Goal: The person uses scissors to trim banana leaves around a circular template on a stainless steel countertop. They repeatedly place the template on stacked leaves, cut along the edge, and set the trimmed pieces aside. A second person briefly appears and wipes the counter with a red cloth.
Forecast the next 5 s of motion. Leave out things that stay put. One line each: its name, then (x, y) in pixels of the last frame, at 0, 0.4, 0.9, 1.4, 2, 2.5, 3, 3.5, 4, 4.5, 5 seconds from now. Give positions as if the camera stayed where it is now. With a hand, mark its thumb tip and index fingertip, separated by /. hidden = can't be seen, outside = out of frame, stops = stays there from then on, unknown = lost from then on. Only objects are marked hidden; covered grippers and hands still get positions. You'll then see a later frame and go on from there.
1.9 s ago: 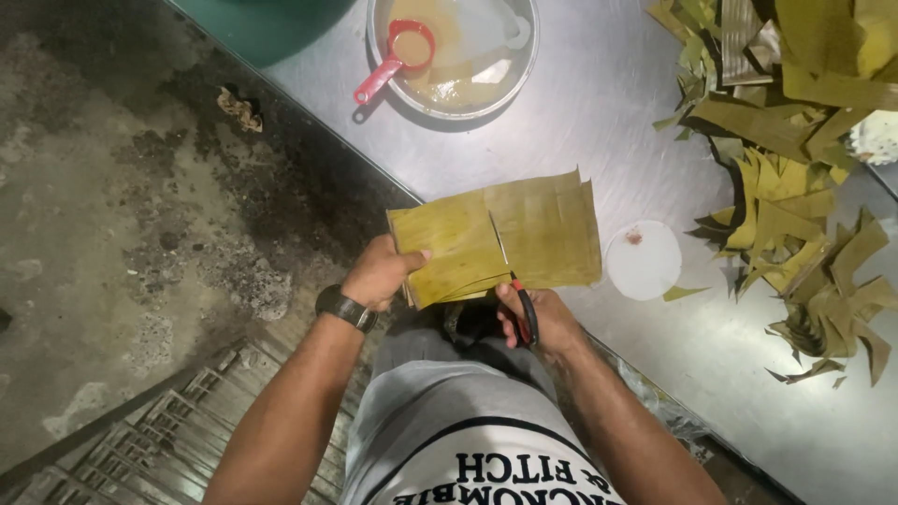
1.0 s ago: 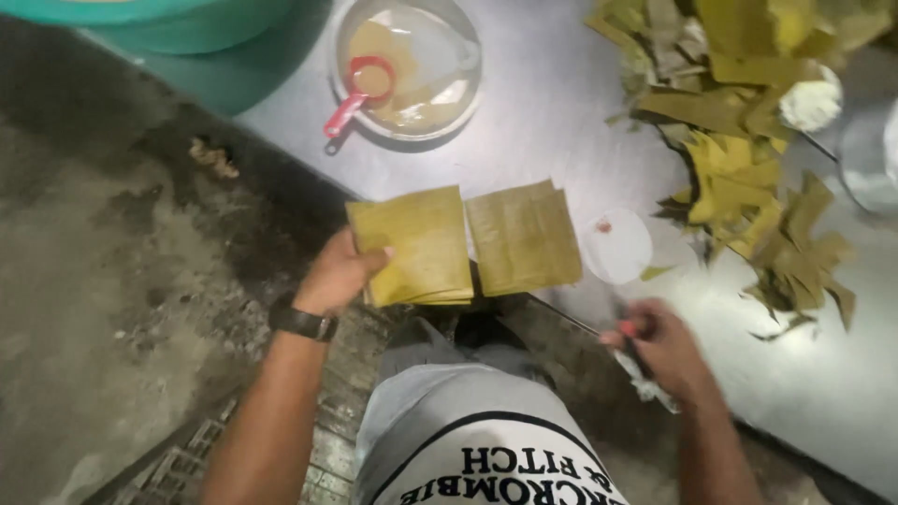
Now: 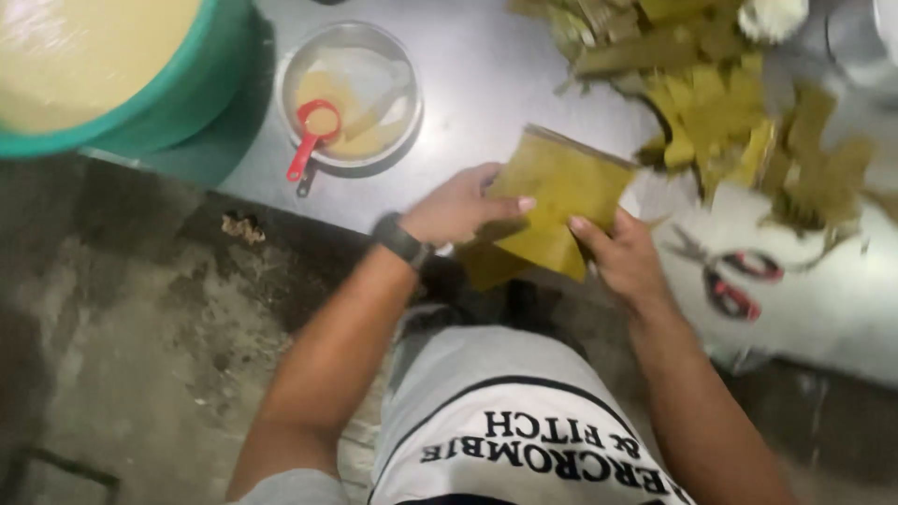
white circular template: (643, 199) (643, 199) (643, 199) (643, 199) (643, 199) (643, 199) (600, 241) (500, 274) (498, 275) (530, 262) (596, 241)
stack of banana leaf sheets: (561, 201) (506, 227) (486, 248) (489, 243) (501, 253) (485, 257) (470, 265) (485, 268) (486, 268) (513, 261) (549, 239)
left hand: (524, 204)/(525, 186) (476, 208)/(481, 191) (456, 228)/(446, 212) (451, 215)/(451, 199) (436, 222)/(449, 256) (467, 268)/(476, 249) (456, 274)/(460, 264) (435, 246)/(473, 242) (474, 274)/(480, 261) (489, 266)/(500, 246) (540, 250)/(547, 233)
right hand: (574, 226)/(567, 211) (515, 245)/(525, 226) (481, 271)/(492, 271) (489, 276)/(489, 283) (501, 276)/(509, 266) (531, 266)/(546, 238) (599, 228)/(609, 211) (521, 266)/(521, 262) (514, 267)/(521, 266) (587, 232)/(525, 244) (565, 253)/(564, 232)

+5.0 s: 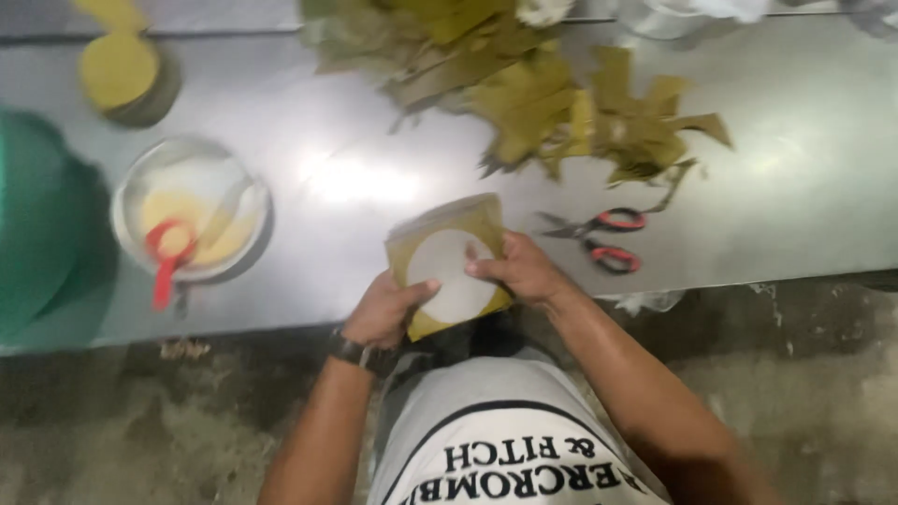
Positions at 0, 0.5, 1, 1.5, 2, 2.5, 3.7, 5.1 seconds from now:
red and black scissors: (589, 236) (596, 249) (625, 257) (625, 213) (625, 208) (594, 194) (584, 178) (584, 204)
white circular template: (450, 275) (439, 219) (438, 125) (436, 115) (427, 128) (434, 134) (458, 176) (485, 181)
stack of banana leaf sheets: (449, 267) (440, 205) (447, 110) (449, 99) (436, 114) (440, 119) (455, 166) (485, 173)
left hand: (436, 285)/(443, 263) (430, 233)/(426, 224) (448, 156)/(424, 117) (464, 164)/(437, 125) (455, 176)/(426, 140) (459, 179)/(432, 146) (458, 202)/(449, 179) (470, 202)/(467, 177)
right hand: (472, 272)/(466, 252) (611, 273)/(616, 251) (604, 274)/(598, 247) (568, 241)/(519, 230) (561, 238)/(521, 222) (527, 219)/(528, 214) (550, 206)/(540, 217) (567, 228)/(569, 223)

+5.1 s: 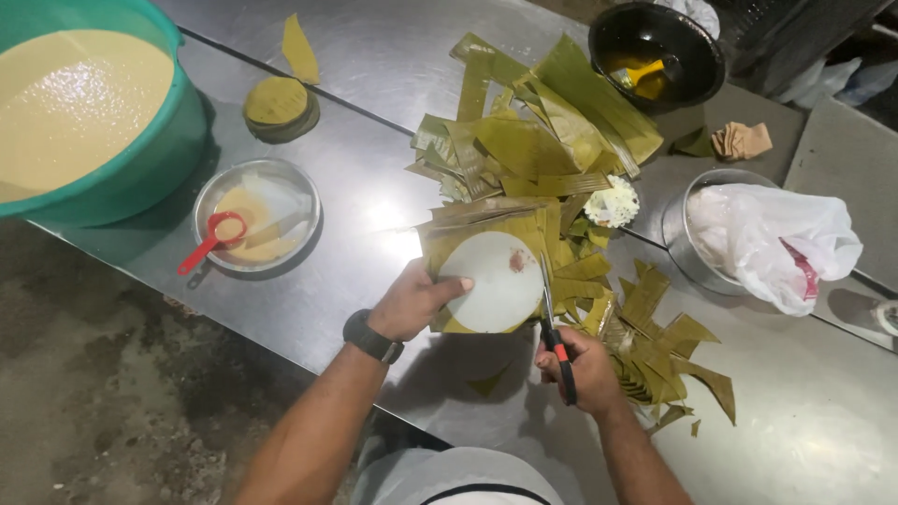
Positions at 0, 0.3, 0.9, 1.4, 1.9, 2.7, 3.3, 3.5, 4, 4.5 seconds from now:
red and black scissors: (551, 337) (562, 337) (575, 345) (593, 348) (603, 366) (573, 377) (567, 333) (601, 331) (591, 305) (524, 353)
white circular template: (491, 282) (493, 286) (504, 309) (508, 320) (519, 338) (511, 362) (505, 360) (534, 338) (496, 308) (481, 279)
stack of banana leaf sheets: (490, 271) (492, 275) (505, 298) (507, 311) (517, 329) (511, 353) (505, 349) (533, 329) (497, 297) (479, 266)
left hand: (467, 284)/(477, 267) (468, 286)/(478, 268) (482, 300)/(495, 283) (488, 306)/(485, 296) (501, 325)/(489, 326) (504, 342)/(504, 331) (505, 339)/(505, 331) (498, 275)/(519, 301) (483, 304)/(486, 280) (464, 276)/(466, 249)
right hand: (537, 358)/(541, 356) (547, 364)/(553, 357) (561, 368)/(567, 356) (578, 378)/(587, 364) (585, 395)/(603, 381) (558, 406)/(567, 394) (536, 361)/(544, 355) (557, 341)/(565, 341) (545, 326)/(554, 318) (521, 384)/(499, 366)

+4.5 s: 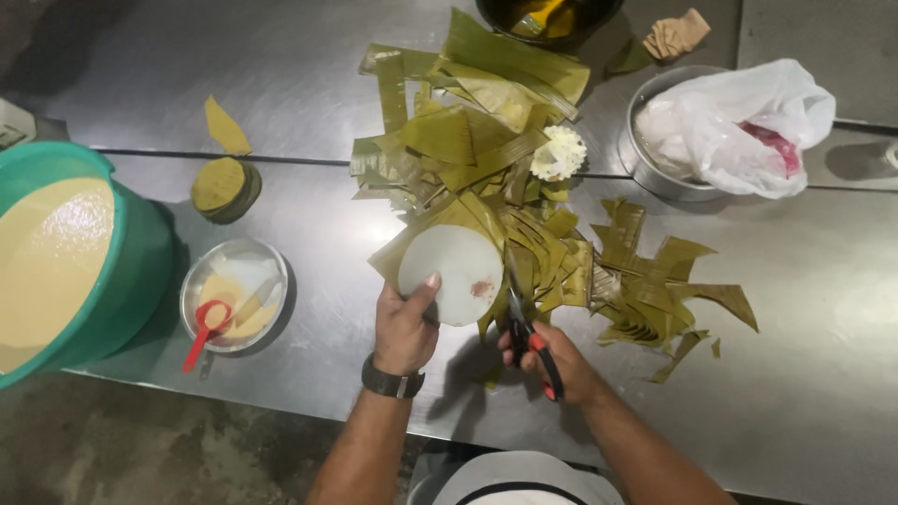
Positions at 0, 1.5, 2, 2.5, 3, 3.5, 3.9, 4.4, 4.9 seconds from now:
red and black scissors: (522, 325) (580, 327) (595, 329) (595, 328) (587, 321) (579, 293) (558, 269) (551, 340) (556, 334)
white circular template: (450, 275) (483, 288) (490, 299) (498, 312) (507, 317) (514, 322) (488, 300) (469, 295) (475, 301)
stack of banana leaf sheets: (445, 264) (485, 279) (491, 290) (498, 302) (508, 310) (516, 312) (489, 293) (473, 287) (478, 293)
left hand: (432, 278)/(429, 251) (462, 285)/(468, 257) (467, 293)/(478, 265) (482, 305)/(495, 271) (494, 306)/(504, 284) (498, 302)/(506, 280) (476, 309)/(481, 283) (457, 304)/(464, 276) (463, 308)/(462, 275)
right hand: (525, 357)/(505, 344) (569, 357)/(577, 348) (583, 361)/(593, 349) (588, 361)/(593, 343) (580, 347)/(583, 342) (548, 308)/(558, 306) (525, 298)/(535, 298) (547, 374)/(537, 354) (542, 358)/(549, 354)

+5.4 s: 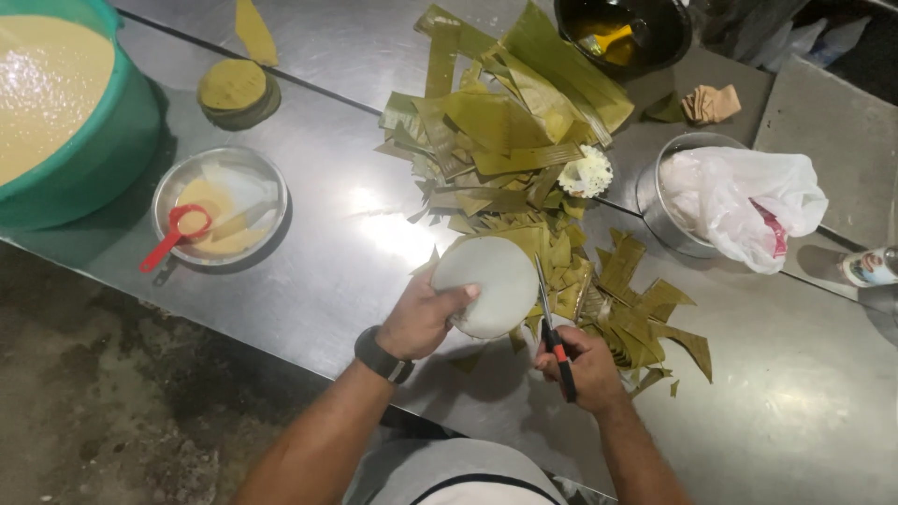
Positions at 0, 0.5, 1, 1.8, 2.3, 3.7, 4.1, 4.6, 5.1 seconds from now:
red and black scissors: (551, 337) (563, 340) (567, 343) (568, 344) (507, 318) (386, 250) (538, 255) (554, 329) (569, 384)
white circular template: (485, 286) (487, 296) (495, 304) (495, 303) (489, 295) (347, 275) (483, 271) (489, 333) (510, 366)
stack of banana leaf sheets: (488, 282) (489, 293) (495, 301) (497, 300) (488, 281) (341, 240) (324, 197) (285, 105) (236, 95)
left hand: (474, 287)/(486, 258) (473, 296)/(485, 250) (481, 303)/(497, 273) (490, 297)/(502, 265) (488, 312)/(503, 272) (335, 252)/(374, 248) (314, 187)/(328, 184) (281, 100)/(254, 80) (282, 123)/(230, 73)
right hand: (536, 362)/(542, 357) (550, 372)/(553, 354) (553, 372)/(556, 356) (561, 365)/(566, 365) (521, 323)/(525, 289) (383, 266)/(387, 242) (506, 264)/(519, 259) (512, 332)/(523, 325) (531, 379)/(540, 382)

